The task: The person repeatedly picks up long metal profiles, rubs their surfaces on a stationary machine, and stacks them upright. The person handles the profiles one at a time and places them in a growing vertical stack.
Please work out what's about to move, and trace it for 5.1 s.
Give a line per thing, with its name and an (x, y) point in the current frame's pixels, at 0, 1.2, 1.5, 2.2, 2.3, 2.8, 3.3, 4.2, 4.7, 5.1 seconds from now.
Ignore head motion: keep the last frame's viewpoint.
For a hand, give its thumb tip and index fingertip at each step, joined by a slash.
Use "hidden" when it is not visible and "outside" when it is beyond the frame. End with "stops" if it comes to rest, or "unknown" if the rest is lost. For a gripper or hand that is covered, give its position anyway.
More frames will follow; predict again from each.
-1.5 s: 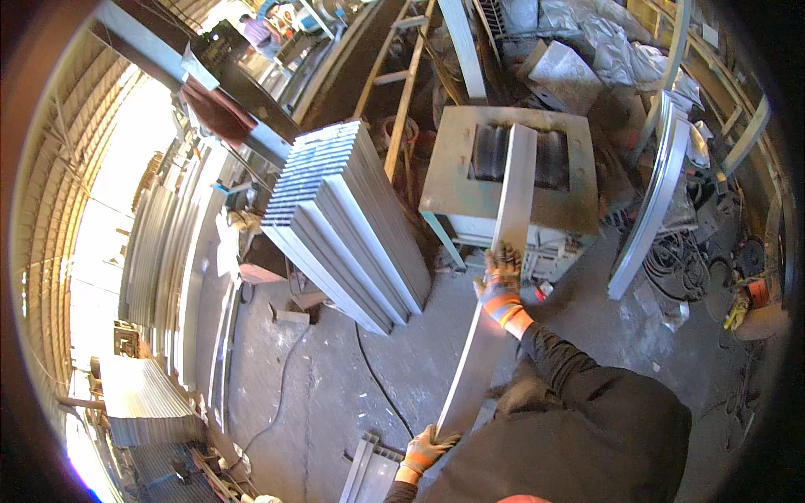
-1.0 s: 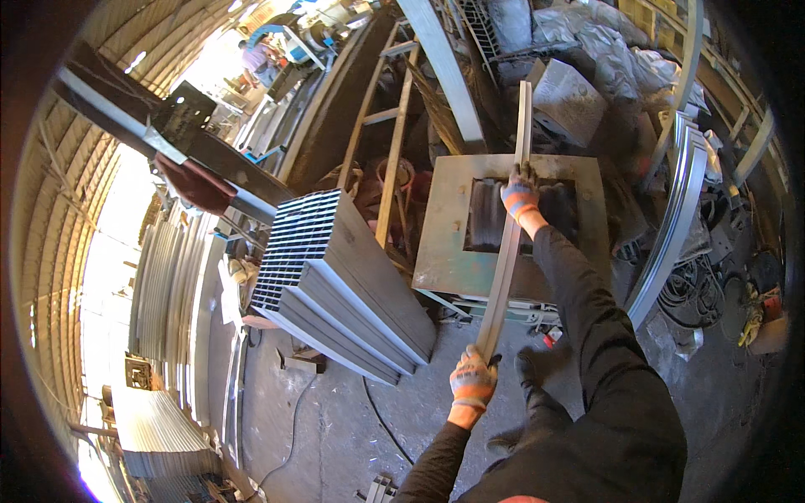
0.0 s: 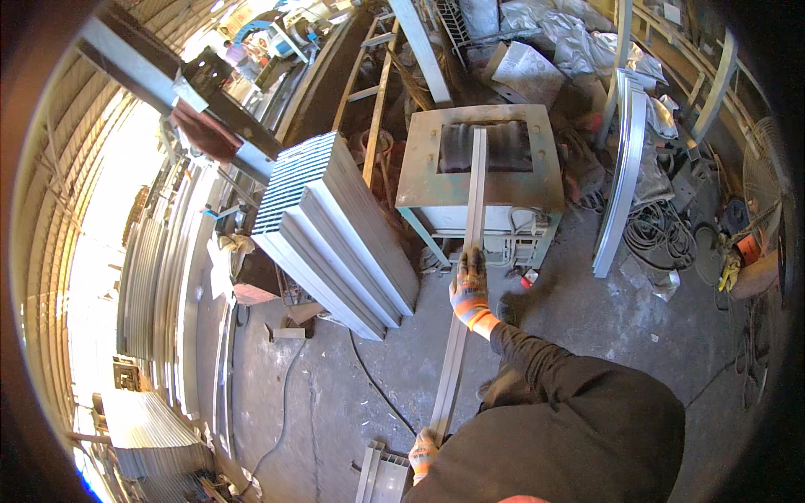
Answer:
long silver rectangular metal profile: (467, 289) (435, 366) (426, 345) (442, 302) (458, 294) (485, 199) (485, 171) (468, 297) (479, 221) (483, 167)
left hand: (447, 439)/(430, 435) (431, 479)/(434, 467) (432, 480)/(431, 468) (441, 457)/(416, 449) (445, 440)/(424, 435) (465, 297)/(465, 295) (469, 245)/(467, 258) (442, 431)/(425, 433) (459, 350)/(457, 351) (476, 241)/(471, 247)
right hand: (455, 278)/(467, 250) (449, 313)/(431, 319) (432, 309)/(421, 314) (429, 278)/(456, 257) (442, 264)/(478, 241) (472, 160)/(480, 144) (470, 133)/(482, 118) (449, 288)/(470, 252) (487, 191)/(495, 164) (468, 131)/(472, 117)

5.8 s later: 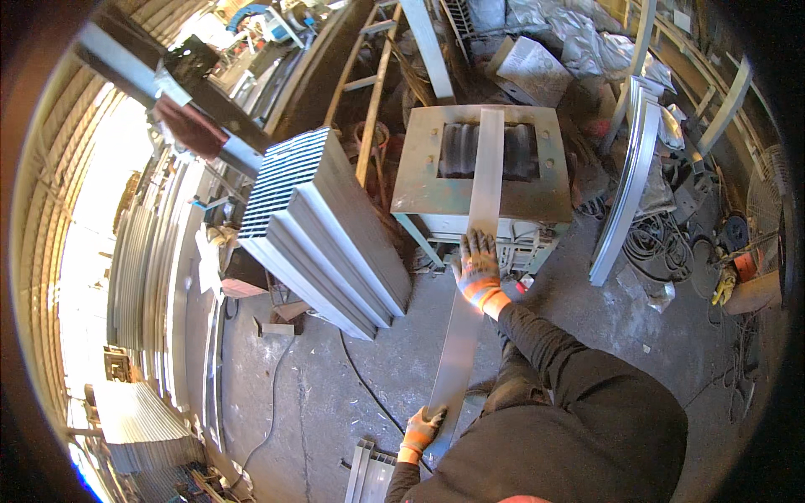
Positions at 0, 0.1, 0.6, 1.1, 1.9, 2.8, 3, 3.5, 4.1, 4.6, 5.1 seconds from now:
long silver rectangular metal profile: (472, 277) (469, 300) (400, 359) (243, 282) (482, 204) (468, 268) (457, 306) (457, 292) (485, 178) (476, 233) (450, 339)
left hand: (443, 410)/(437, 409) (438, 427)/(431, 425) (352, 479)/(329, 473) (361, 426)/(315, 420) (459, 294)/(450, 302) (433, 375)/(429, 380) (420, 412)/(417, 416) (419, 409)/(413, 401) (467, 251)/(462, 263) (443, 339)/(441, 345) (409, 438)/(406, 437)
right hand: (454, 261)/(466, 235) (449, 282)/(462, 254) (398, 388)/(379, 373) (273, 325)/(270, 292) (471, 148)/(481, 133) (456, 221)/(470, 198) (445, 264)/(461, 237) (459, 239)/(475, 215) (474, 134)/(481, 120) (465, 191)/(473, 173) (450, 295)/(468, 265)

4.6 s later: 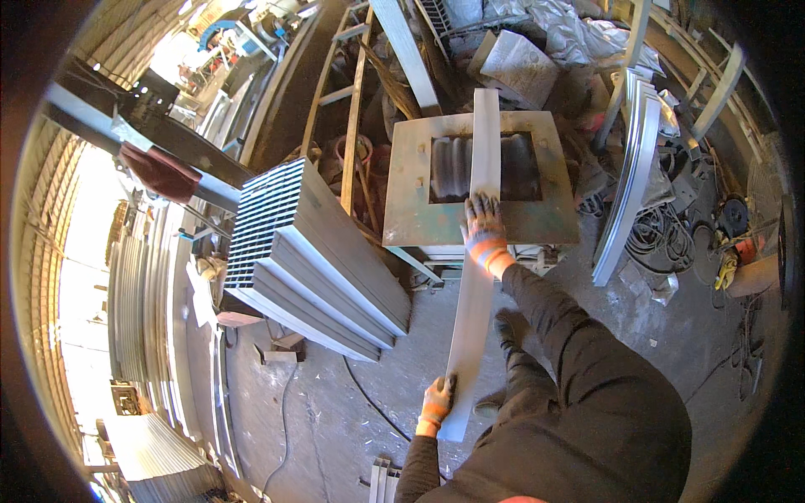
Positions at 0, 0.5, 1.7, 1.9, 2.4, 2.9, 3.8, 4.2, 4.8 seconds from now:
long silver rectangular metal profile: (478, 267) (459, 381) (411, 279) (386, 285) (331, 314) (328, 303) hidden hidden hidden
long silver rectangular metal profile: hidden hidden hidden hidden hidden hidden hidden (645, 189) (661, 183)
left hand: (452, 379)/(449, 382) (426, 474)/(423, 471) (418, 347)/(382, 327) (399, 349)/(367, 333) (345, 340)/(353, 328) (341, 322)/(348, 317) (378, 368)/(377, 361) (472, 349)/(467, 340) (659, 198)/(657, 177)
right hand: (463, 222)/(471, 200) (456, 337)/(473, 306) (463, 187)/(454, 163) (406, 219)/(403, 196) (308, 313)/(311, 298) (313, 303)/(324, 290) (496, 332)/(509, 321) (564, 390)/(571, 391) (607, 413)/(603, 412)

